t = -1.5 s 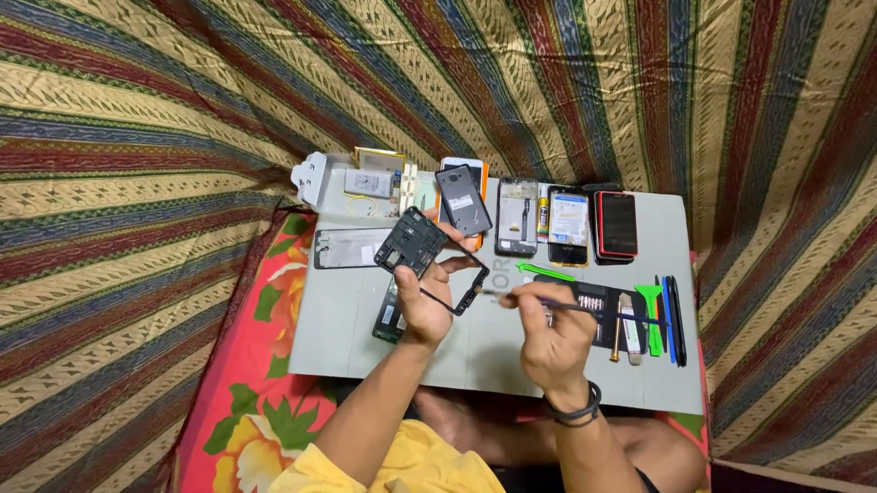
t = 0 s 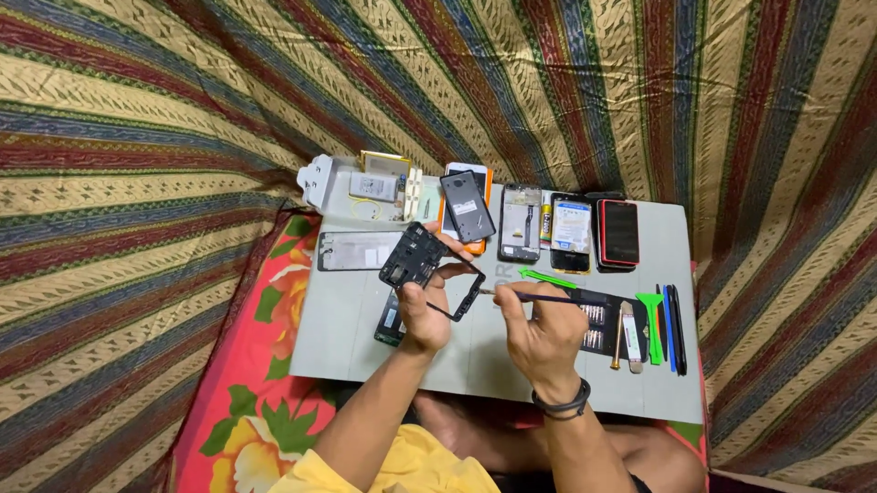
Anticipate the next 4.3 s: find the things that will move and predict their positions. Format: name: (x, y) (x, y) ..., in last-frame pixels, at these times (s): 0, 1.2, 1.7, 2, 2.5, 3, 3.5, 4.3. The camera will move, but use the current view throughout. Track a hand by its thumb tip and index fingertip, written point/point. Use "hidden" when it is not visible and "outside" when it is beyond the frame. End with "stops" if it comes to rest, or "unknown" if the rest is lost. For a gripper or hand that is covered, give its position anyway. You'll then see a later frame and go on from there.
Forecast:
thin brush with dark blue handle: (545, 299) (551, 310) (564, 313) (547, 307) (553, 303) (547, 300) (559, 304) (576, 321)
left hand: (402, 287)/(434, 224) (396, 286)/(429, 222) (400, 283)/(430, 221) (388, 272)/(425, 219) (389, 275)/(424, 218) (412, 293)/(436, 226) (413, 292)/(438, 225) (387, 258)/(434, 212)
right hand: (501, 285)/(502, 296) (516, 290)/(518, 294) (512, 286)/(513, 293) (507, 282)/(508, 288) (515, 282)/(514, 292) (510, 280)/(509, 286) (515, 281)/(513, 290) (532, 291)/(521, 293)

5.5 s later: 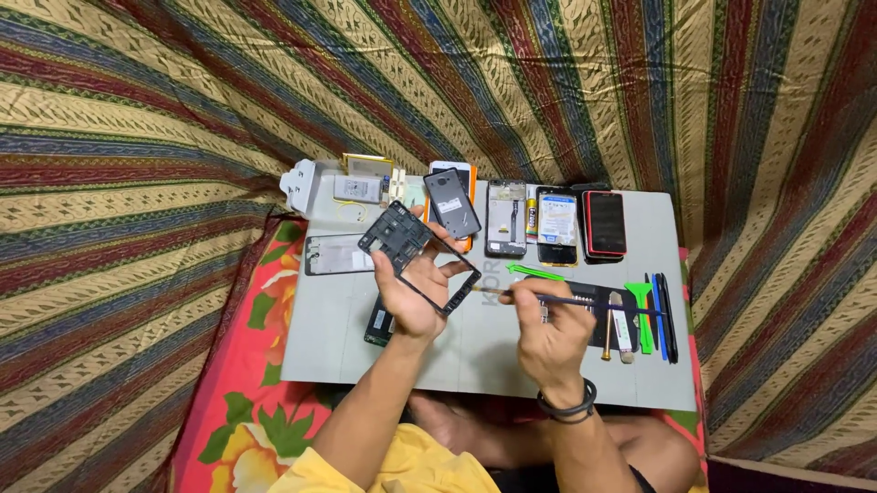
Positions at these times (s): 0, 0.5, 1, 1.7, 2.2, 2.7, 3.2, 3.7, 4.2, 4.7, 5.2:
thin brush with dark blue handle: (565, 301) (577, 324) (535, 310) (555, 323) (549, 313) (521, 316) (528, 316) (550, 321) (525, 319) (551, 331) (551, 341)
left hand: (368, 254)/(419, 207) (370, 250)/(422, 208) (369, 252)/(419, 206) (391, 287)/(423, 219) (401, 285)/(425, 221) (392, 283)/(424, 216) (405, 291)/(431, 222) (404, 285)/(424, 220) (395, 276)/(421, 216) (391, 277)/(420, 213) (384, 272)/(418, 213)
right hand: (520, 289)/(509, 293) (531, 295)/(518, 297) (507, 295)/(497, 299) (511, 296)/(499, 299) (511, 299)/(503, 296) (495, 304)/(485, 312) (499, 299)/(487, 310) (506, 305)/(498, 296) (497, 317)/(487, 313) (508, 307)/(502, 296) (506, 311)/(499, 300)

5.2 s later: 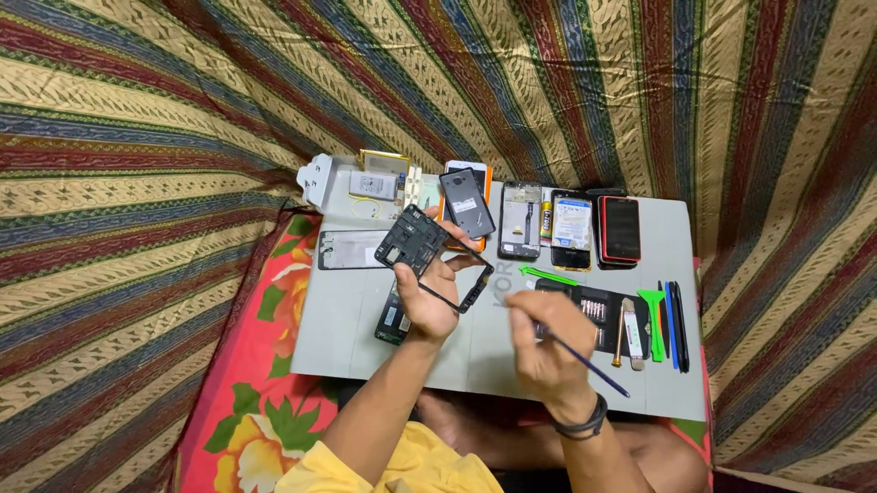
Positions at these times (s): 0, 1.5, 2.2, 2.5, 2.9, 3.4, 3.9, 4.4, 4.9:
black plastic phone midframe: (432, 257) (473, 270) (482, 272) (483, 272) (486, 274) (486, 277) stops
thin brush with dark blue handle: (562, 342) (574, 327) (550, 337) (557, 339) (560, 342) (553, 329) (542, 336) (569, 328) (570, 330)
left hand: (397, 267)/(431, 209) (439, 260)/(491, 232) (441, 244)/(509, 232) (444, 247)/(508, 232) (451, 252)/(510, 235) (451, 254)/(511, 242) (445, 254)/(507, 240) (445, 255)/(509, 240) (447, 262)/(505, 243)
right hand: (517, 310)/(511, 300) (530, 304)/(523, 298) (495, 320)/(486, 310) (497, 316)/(490, 307) (499, 316)/(492, 306) (506, 296)/(501, 285) (500, 305)/(495, 293) (528, 293)/(522, 283) (529, 295)/(523, 286)

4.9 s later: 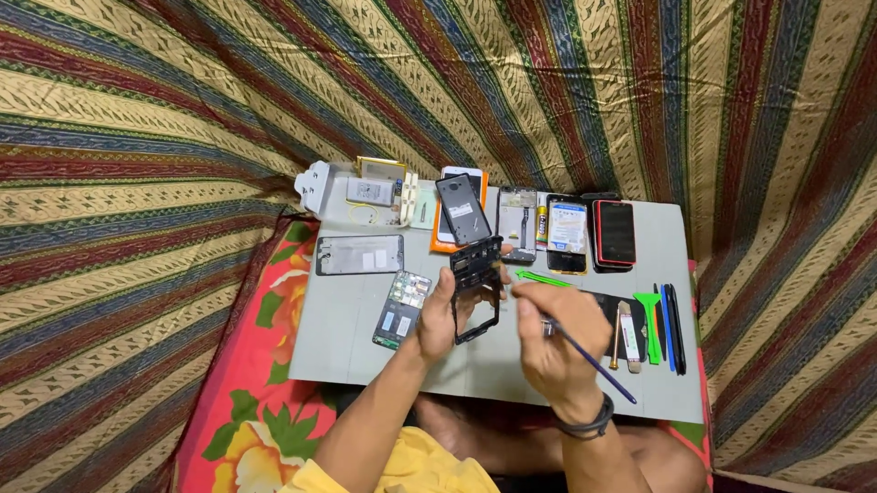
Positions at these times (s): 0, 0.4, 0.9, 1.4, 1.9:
left hand: (443, 269)/(501, 250) (441, 271)/(498, 250) (440, 272)/(496, 253) (440, 275)/(494, 259) (437, 276)/(494, 274)
right hand: (523, 302)/(517, 292) (517, 301)/(511, 291) (516, 297)/(510, 287) (519, 297)/(513, 287) (531, 281)/(511, 275)

